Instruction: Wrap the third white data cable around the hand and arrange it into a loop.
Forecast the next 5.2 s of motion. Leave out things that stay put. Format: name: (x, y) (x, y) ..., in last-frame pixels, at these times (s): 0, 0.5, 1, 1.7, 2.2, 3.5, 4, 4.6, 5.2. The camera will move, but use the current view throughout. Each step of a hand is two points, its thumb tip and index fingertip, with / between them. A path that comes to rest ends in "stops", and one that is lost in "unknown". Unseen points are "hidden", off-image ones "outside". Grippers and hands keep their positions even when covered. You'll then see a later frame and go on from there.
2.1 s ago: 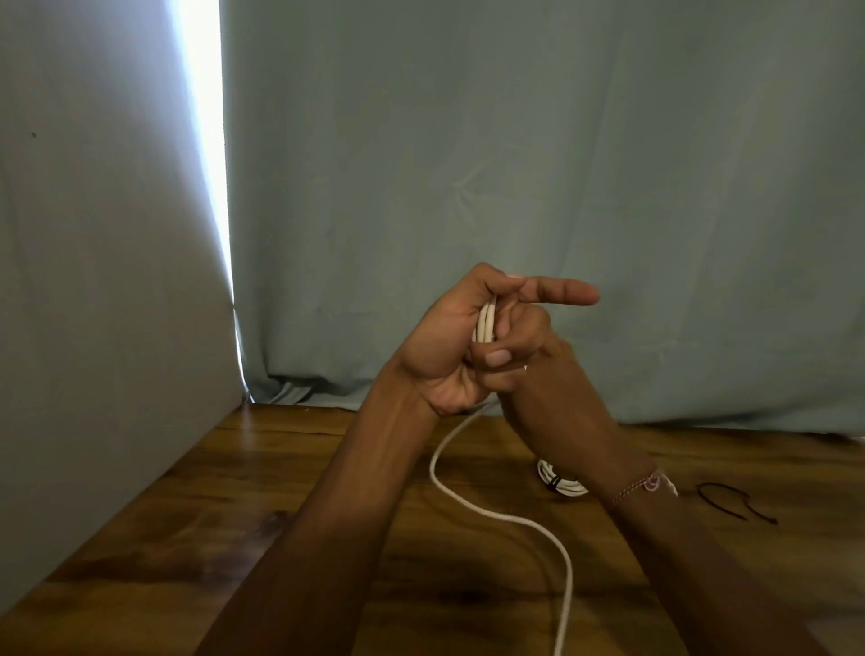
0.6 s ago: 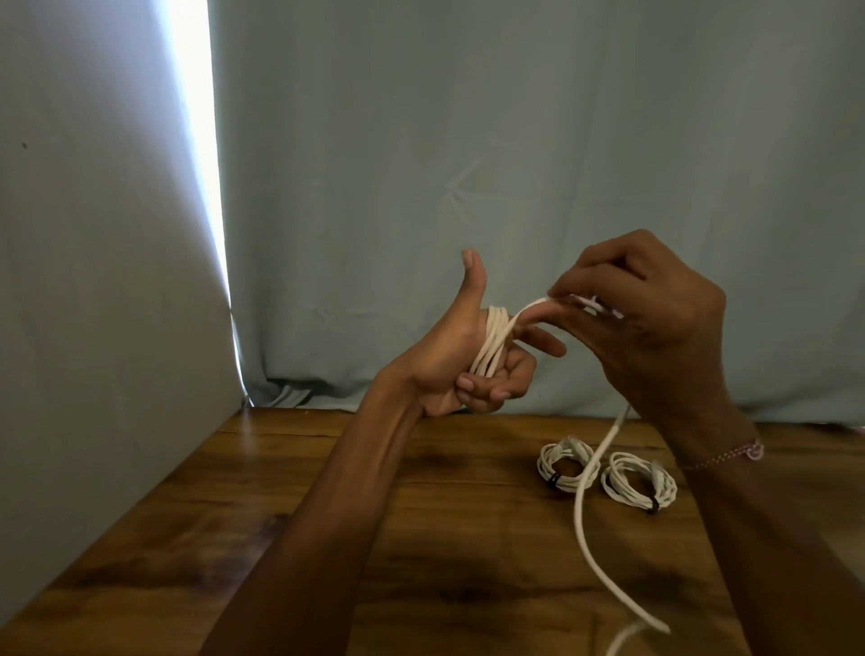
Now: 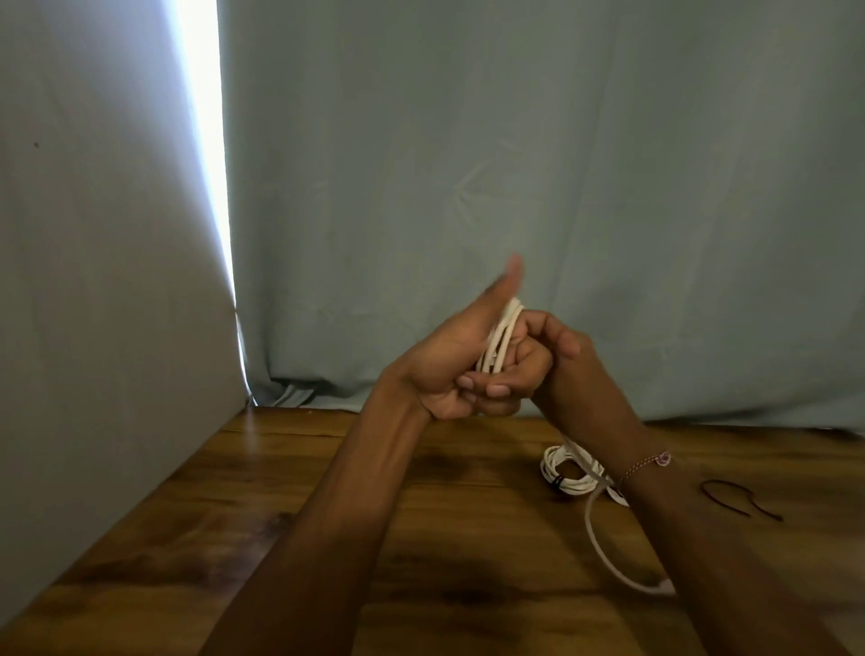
white data cable: (501, 338) (477, 338) (468, 340) (509, 350) (512, 354) (464, 344) (513, 361) (526, 361) (483, 347)
left hand: (527, 268)/(576, 360) (505, 279)/(533, 269) (487, 281)/(491, 270) (500, 271)/(590, 356) (524, 277)/(596, 391) (486, 282)/(494, 286) (540, 290)/(560, 372) (550, 288)/(553, 411) (520, 333)/(512, 381)
right hand: (513, 355)/(491, 345) (483, 383)/(483, 397) (505, 374)/(502, 367) (559, 289)/(570, 274) (562, 306)/(544, 286) (486, 393)/(476, 395) (535, 313)/(520, 295) (546, 291)/(529, 276) (517, 315)/(475, 292)

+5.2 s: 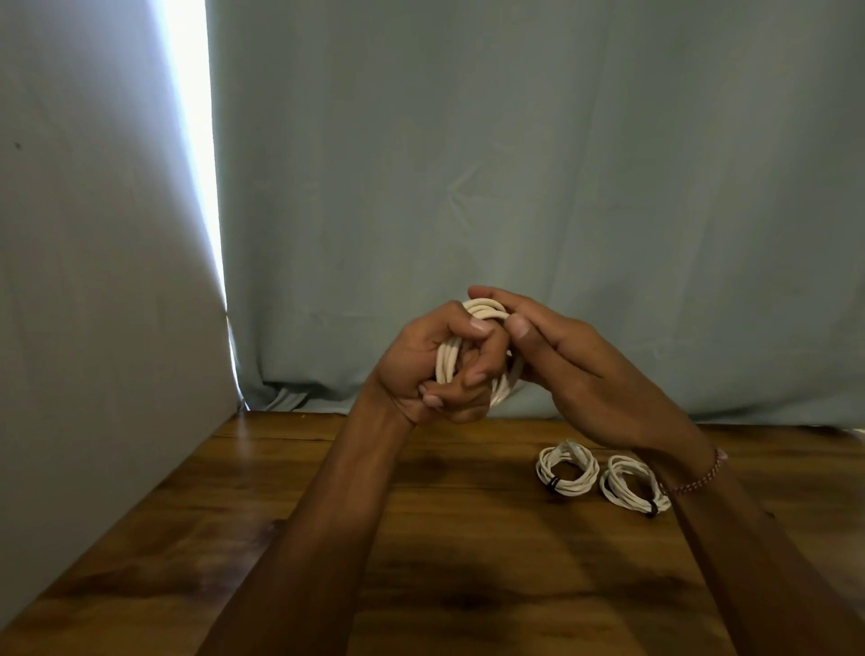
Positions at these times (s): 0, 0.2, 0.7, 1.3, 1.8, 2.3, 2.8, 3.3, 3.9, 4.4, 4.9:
white data cable: (478, 350) (480, 349) (493, 346) (515, 345) (517, 359) (500, 339) (519, 350) (518, 352) (522, 343) (521, 339) (510, 346)
left hand: (516, 336)/(509, 384) (518, 333)/(516, 384) (530, 327)/(518, 366) (523, 291)/(521, 333) (518, 291)/(503, 332) (510, 277)/(493, 317) (524, 285)/(526, 324) (522, 295)/(492, 331) (520, 289)/(529, 332) (519, 279)/(515, 322) (501, 293)/(488, 326)
right hand: (512, 318)/(470, 294) (499, 342)/(474, 298) (503, 359)/(490, 312) (529, 336)/(515, 301) (521, 295)/(505, 334) (523, 284)/(490, 312) (544, 279)/(524, 321) (536, 283)/(549, 339) (548, 280)/(541, 333) (543, 287)/(528, 334) (540, 298)/(509, 333)

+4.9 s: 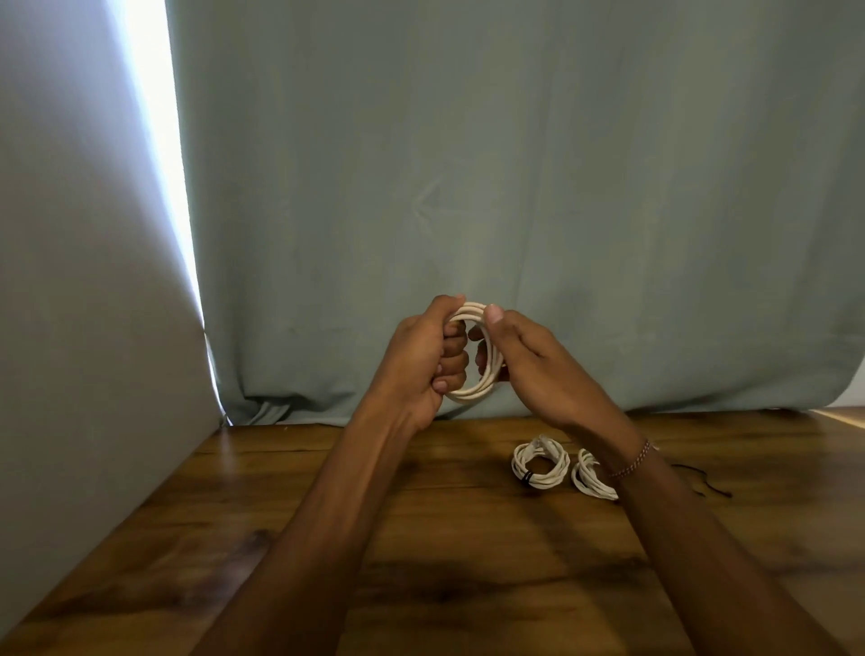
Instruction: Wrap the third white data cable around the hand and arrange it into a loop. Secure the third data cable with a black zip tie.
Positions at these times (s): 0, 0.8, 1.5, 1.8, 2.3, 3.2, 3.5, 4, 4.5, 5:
white data cable: (469, 350) (630, 407) (654, 442) (631, 432) (536, 389) (423, 334) (436, 339) (456, 348) (457, 362) (453, 370)
black zip tie: (695, 475) (695, 475) (685, 476) (689, 448) (592, 366) (491, 377) (476, 397) (469, 369) (468, 370) (460, 368)
left hand: (460, 302)/(447, 333) (610, 359)/(611, 390) (635, 405)/(636, 425) (610, 397)/(613, 417) (520, 352)/(520, 376) (400, 297)/(402, 325) (415, 298)/(415, 329) (438, 301)/(443, 339) (440, 318)/(454, 338) (448, 327)/(462, 335)
right hand: (491, 305)/(468, 338) (739, 376)/(703, 381) (704, 490)/(715, 502) (695, 465)/(711, 482) (606, 372)/(631, 389) (451, 338)/(450, 332) (441, 357)/(438, 332) (464, 326)/(476, 328) (464, 334)/(477, 344) (444, 346)/(461, 323)

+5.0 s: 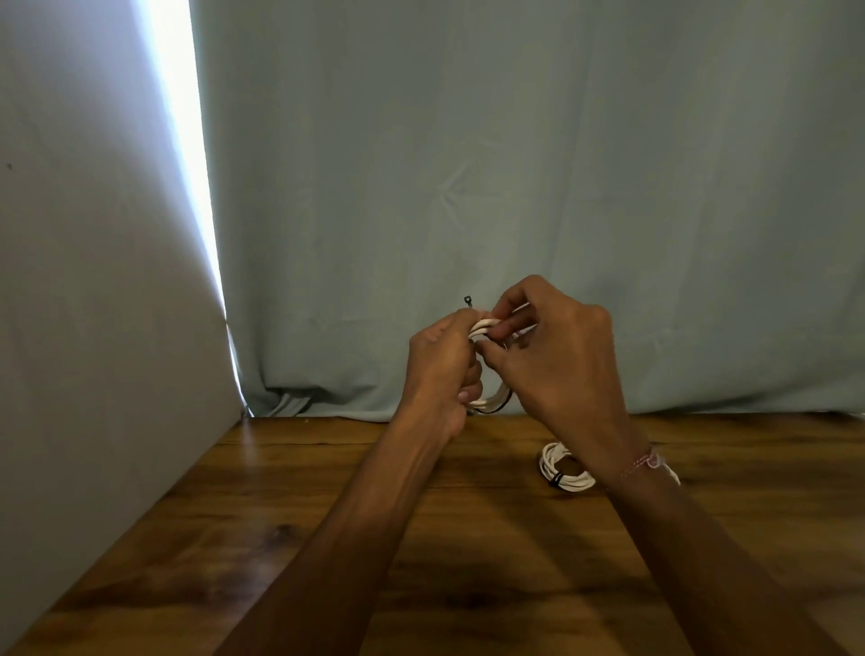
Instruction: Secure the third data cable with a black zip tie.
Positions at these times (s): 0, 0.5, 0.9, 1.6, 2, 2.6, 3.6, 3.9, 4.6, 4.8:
white data cable: (485, 365) (469, 374) (472, 371) (497, 360) (503, 358) (510, 352) (531, 382) stops
black zip tie: (493, 363) (494, 354) (485, 338) (519, 338) (522, 344) (532, 337) (556, 307) (558, 304) (548, 313) (542, 326)
left hand: (480, 319)/(495, 327) (468, 330)/(478, 339) (462, 324)/(487, 334) (490, 294)/(513, 306) (502, 290)/(524, 311) (515, 289)/(535, 301) (538, 325)/(558, 343) (538, 319)/(560, 346) (529, 322)/(533, 340) (522, 324)/(524, 348)
right hand: (476, 340)/(496, 315) (501, 343)/(489, 323) (490, 331)/(484, 328) (519, 278)/(515, 284) (514, 285)/(512, 296) (526, 281)/(517, 301) (578, 239)/(569, 239) (564, 270)/(561, 281) (544, 284)/(542, 286) (536, 305)/(540, 308)

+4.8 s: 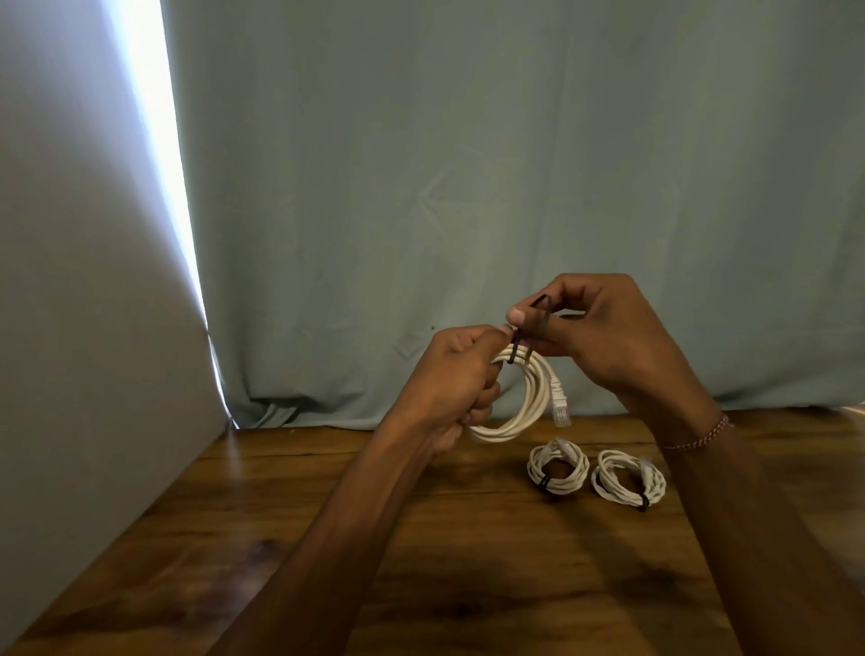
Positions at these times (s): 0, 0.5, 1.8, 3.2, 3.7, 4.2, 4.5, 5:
white data cable: (511, 394) (515, 386) (518, 387) (467, 357) (451, 349) (484, 364) (492, 366) (492, 364)
black zip tie: (520, 331) (522, 328) (527, 335) (475, 337) (468, 339) (500, 355) (492, 356) (511, 290)
left hand: (501, 329)/(503, 354) (501, 318)/(513, 362) (483, 286)/(521, 328) (458, 304)/(459, 317) (450, 304)/(444, 312) (491, 319)/(480, 328) (500, 324)/(493, 331) (496, 321)/(489, 330)
right hand: (515, 310)/(519, 313) (525, 287)/(537, 301) (520, 284)/(531, 298) (484, 352)/(487, 345) (486, 355)/(473, 329) (495, 346)/(496, 311) (491, 337)/(507, 322) (495, 337)/(483, 304)

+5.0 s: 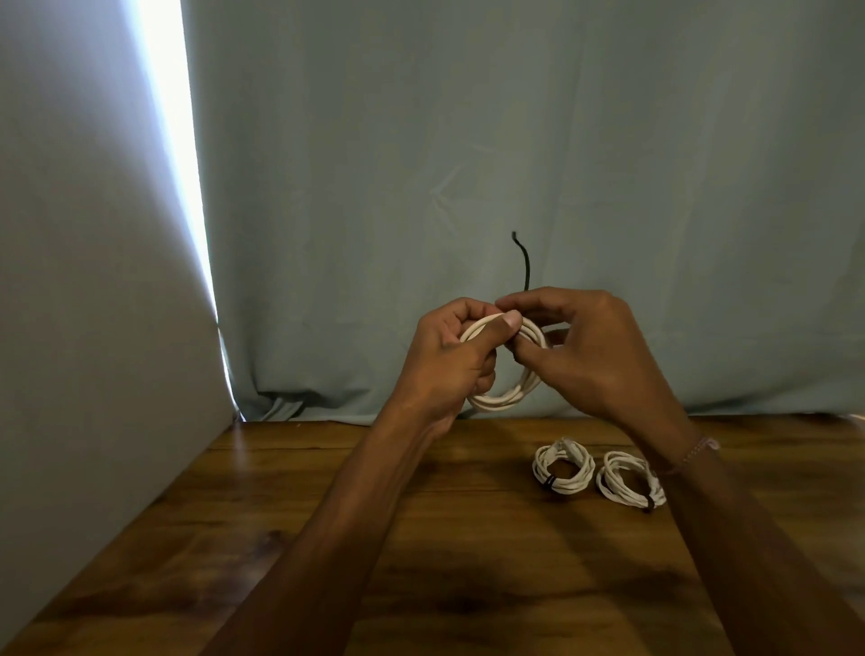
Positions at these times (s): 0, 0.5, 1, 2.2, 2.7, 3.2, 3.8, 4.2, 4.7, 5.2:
white data cable: (503, 361) (505, 362) (518, 364) (482, 356) (499, 354) (497, 351) (490, 342) (499, 348) (492, 340) (490, 334)
black zip tie: (524, 288) (525, 312) (535, 311) (485, 312) (505, 315) (507, 312) (509, 300) (518, 303) (509, 299) (507, 291)
left hand: (509, 319)/(501, 327) (508, 324)/(510, 332) (517, 328)/(524, 333) (479, 310)/(486, 325) (499, 314)/(513, 326) (506, 316)/(500, 333) (502, 316)/(503, 307) (508, 319)/(514, 310) (499, 311)/(510, 309) (498, 304)/(507, 305)
right hand: (507, 334)/(496, 302) (530, 297)/(546, 271) (550, 286)/(546, 278) (499, 324)/(490, 315) (501, 319)/(535, 298) (504, 325)/(536, 304) (499, 313)/(534, 296) (523, 295)/(521, 276) (539, 291)/(530, 275) (533, 286)/(542, 264)

